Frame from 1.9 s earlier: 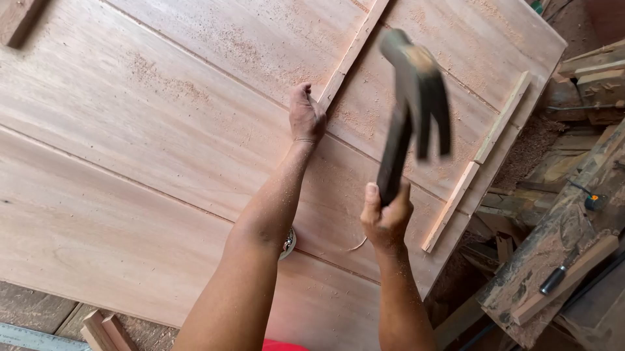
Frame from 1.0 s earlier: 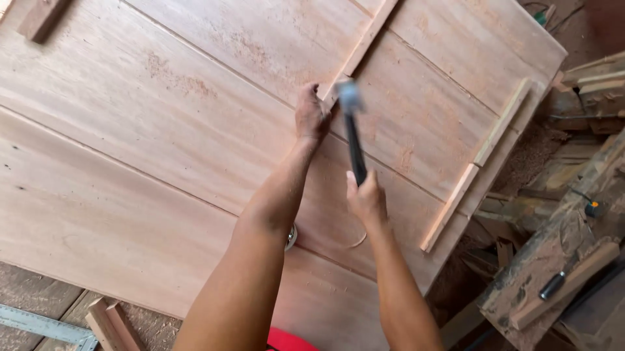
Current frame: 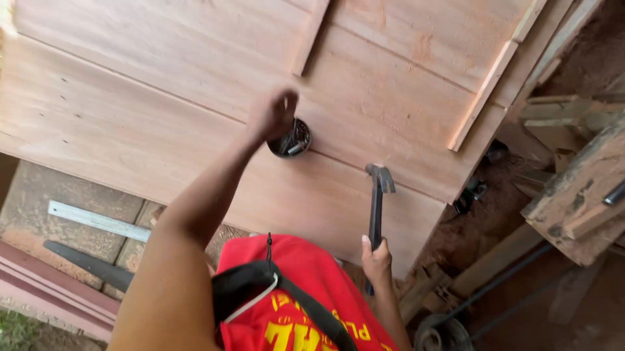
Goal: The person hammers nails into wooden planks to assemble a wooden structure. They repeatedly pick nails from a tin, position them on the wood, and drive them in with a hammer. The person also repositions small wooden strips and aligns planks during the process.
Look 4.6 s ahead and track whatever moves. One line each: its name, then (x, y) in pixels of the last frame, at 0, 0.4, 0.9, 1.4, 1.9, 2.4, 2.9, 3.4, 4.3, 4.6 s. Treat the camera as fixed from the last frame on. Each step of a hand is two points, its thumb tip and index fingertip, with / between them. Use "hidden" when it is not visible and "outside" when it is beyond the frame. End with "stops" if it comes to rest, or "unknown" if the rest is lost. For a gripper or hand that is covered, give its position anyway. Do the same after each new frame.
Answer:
claw hammer with black handle: (377, 213) (378, 208) (380, 208) (381, 207) (381, 210) (371, 203) (372, 173) (327, 65) (333, 48) (335, 66)
small metal nail: hidden hidden hidden hidden (282, 84) (291, 43) (294, 38) (294, 33) hidden hidden
left hand: (293, 98)/(296, 96) (298, 141)/(301, 141) (299, 145)/(302, 144) (298, 141)/(295, 138) (283, 92)/(282, 78) (290, 40)/(292, 40) (296, 36)/(296, 34) (295, 33)/(294, 32) (299, 50)/(264, 15) (297, 50)/(265, 15)
right hand: (365, 233)/(371, 236) (367, 231)/(375, 235) (370, 230)/(375, 236) (370, 230)/(375, 236) (370, 231)/(376, 237) (360, 223)/(365, 232) (361, 198)/(365, 207) (326, 104)/(336, 105) (336, 89)/(349, 98) (337, 98)/(350, 98)

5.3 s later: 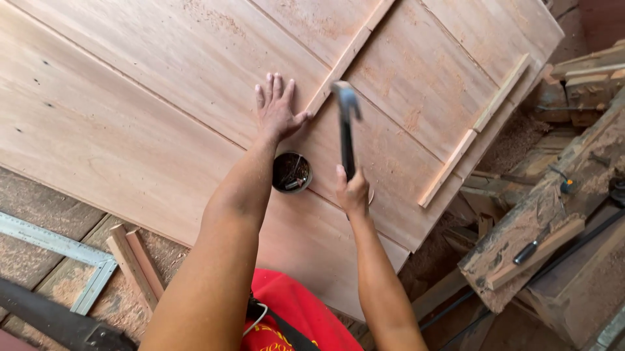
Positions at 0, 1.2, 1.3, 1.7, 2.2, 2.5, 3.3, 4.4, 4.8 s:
claw hammer with black handle: (347, 137) (331, 308) (337, 312) (370, 334) (352, 332) (352, 332) (356, 341) (352, 336) (356, 333)
wide wooden plank with dark knots: (171, 174) (175, 209) (172, 209) (155, 241) (145, 256) (145, 249) (143, 254) (141, 271) (138, 268)
left hand: (308, 117)/(289, 82) (202, 282)/(186, 281) (203, 288)/(195, 288) (187, 298)/(194, 297) (188, 303)/(191, 307) (190, 296)/(194, 291) (190, 305)/(188, 309) (193, 315)/(202, 308) (192, 315)/(202, 308)
right hand: (339, 166)/(348, 168) (341, 342)/(354, 329) (343, 349)/(352, 335) (355, 348)/outside (342, 338)/(339, 335) (338, 337)/(335, 338) outside/(358, 349) (343, 350)/(359, 344) (347, 349)/(354, 345)

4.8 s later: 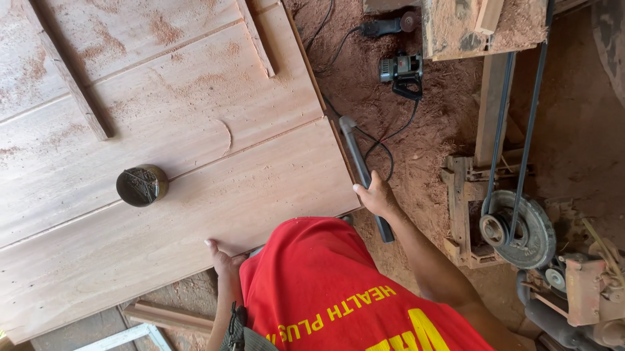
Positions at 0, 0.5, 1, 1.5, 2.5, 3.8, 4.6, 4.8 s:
claw hammer with black handle: (360, 168) (354, 170) (351, 168) (342, 160) (298, 168) hidden outside outside
wide wooden plank with dark knots: (166, 234) (160, 236) (150, 247) (164, 244) (82, 216) (70, 244) (48, 245) (47, 245)
left hand: (203, 239)/(224, 231) (198, 240)/(217, 237) (192, 247)/(213, 247) (201, 245)/(215, 264) (147, 209)/(164, 221) (12, 259)/(29, 288) (13, 232)/(7, 239) (9, 231)/(3, 239)
right hand: (356, 186)/(369, 179) (351, 188)/(370, 171) (345, 187)/(365, 172) (342, 180)/(359, 163) (312, 200)/(318, 177) unknown

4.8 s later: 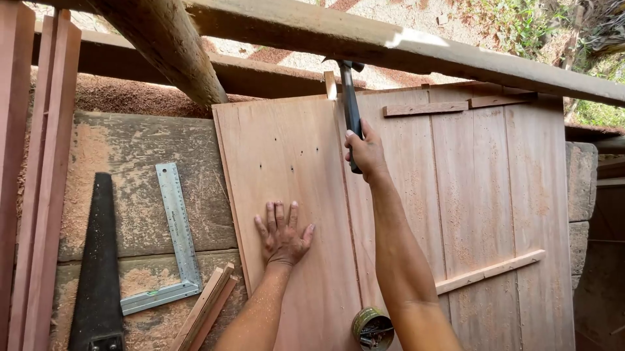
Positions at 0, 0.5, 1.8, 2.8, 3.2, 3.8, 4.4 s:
claw hammer with black handle: (351, 107) (351, 106) (362, 104) (371, 114) (373, 120) (368, 120) (373, 120)
wide wooden plank with dark knots: (291, 246) (296, 242) (303, 237) stops
right hand: (350, 134)/(359, 117) (351, 134)/(360, 115) (364, 142)/(379, 120) (375, 163)/(391, 136) (372, 168)/(390, 141) (362, 157)/(378, 139) (387, 136)/(385, 125)

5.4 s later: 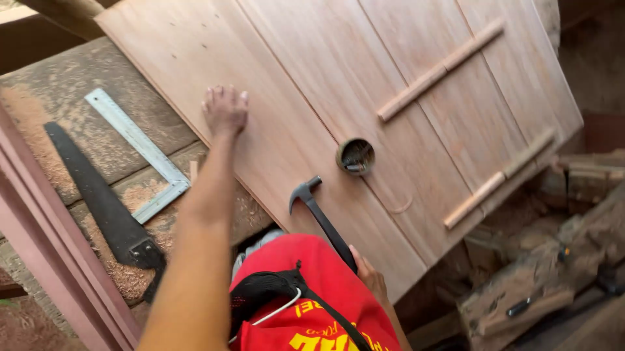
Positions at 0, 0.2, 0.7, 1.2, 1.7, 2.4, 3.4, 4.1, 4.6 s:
claw hammer with black handle: (324, 222) (338, 229) (378, 258) (378, 258) (378, 258) (360, 260) (349, 259) (356, 274) (370, 297)
short wooden strip: (194, 173) (194, 173) (205, 201) (217, 207) (210, 201) (240, 198) (371, 220) (419, 226) (419, 246)
left hand: (244, 93)/(230, 85) (252, 148)/(252, 141) (228, 244)/(212, 226) (227, 228)/(201, 218) (203, 229)/(188, 222) (222, 222)/(209, 212) (321, 225)/(320, 214) (360, 228)/(360, 219) (384, 260)/(385, 237)
right hand: (348, 265)/(354, 239) (353, 271)/(360, 249) (404, 278)/(415, 283) (391, 282)/(395, 283) (387, 289)/(394, 292) (352, 278)/(357, 261) (377, 286)/(386, 282) (361, 297)/(370, 284) (370, 319)/(378, 312)

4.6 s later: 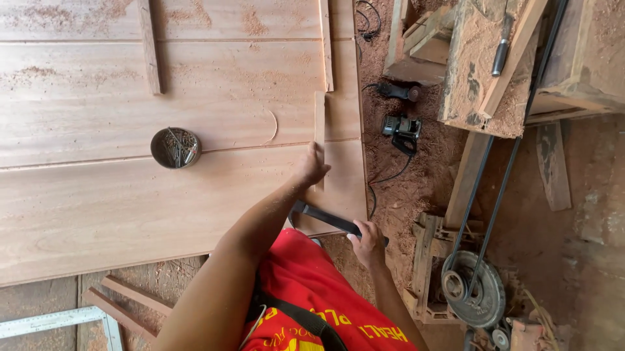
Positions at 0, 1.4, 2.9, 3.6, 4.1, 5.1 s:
claw hammer with black handle: (330, 219) (327, 226) (317, 181) (329, 229) (333, 239) (331, 182)
short wooden strip: (320, 138) (314, 150) (314, 150) (314, 150) (314, 150) (285, 157)
left hand: (328, 167)/(313, 144) (196, 139)/(200, 137) (268, 153)/(267, 151) (298, 149)/(299, 147) (304, 149)/(304, 146) (305, 157)/(306, 150)
right hand: (349, 234)/(357, 218) (347, 246)/(349, 229) (321, 202)/(330, 196) (336, 252)/(339, 247) (338, 261)/(339, 257) (331, 209)/(338, 198)

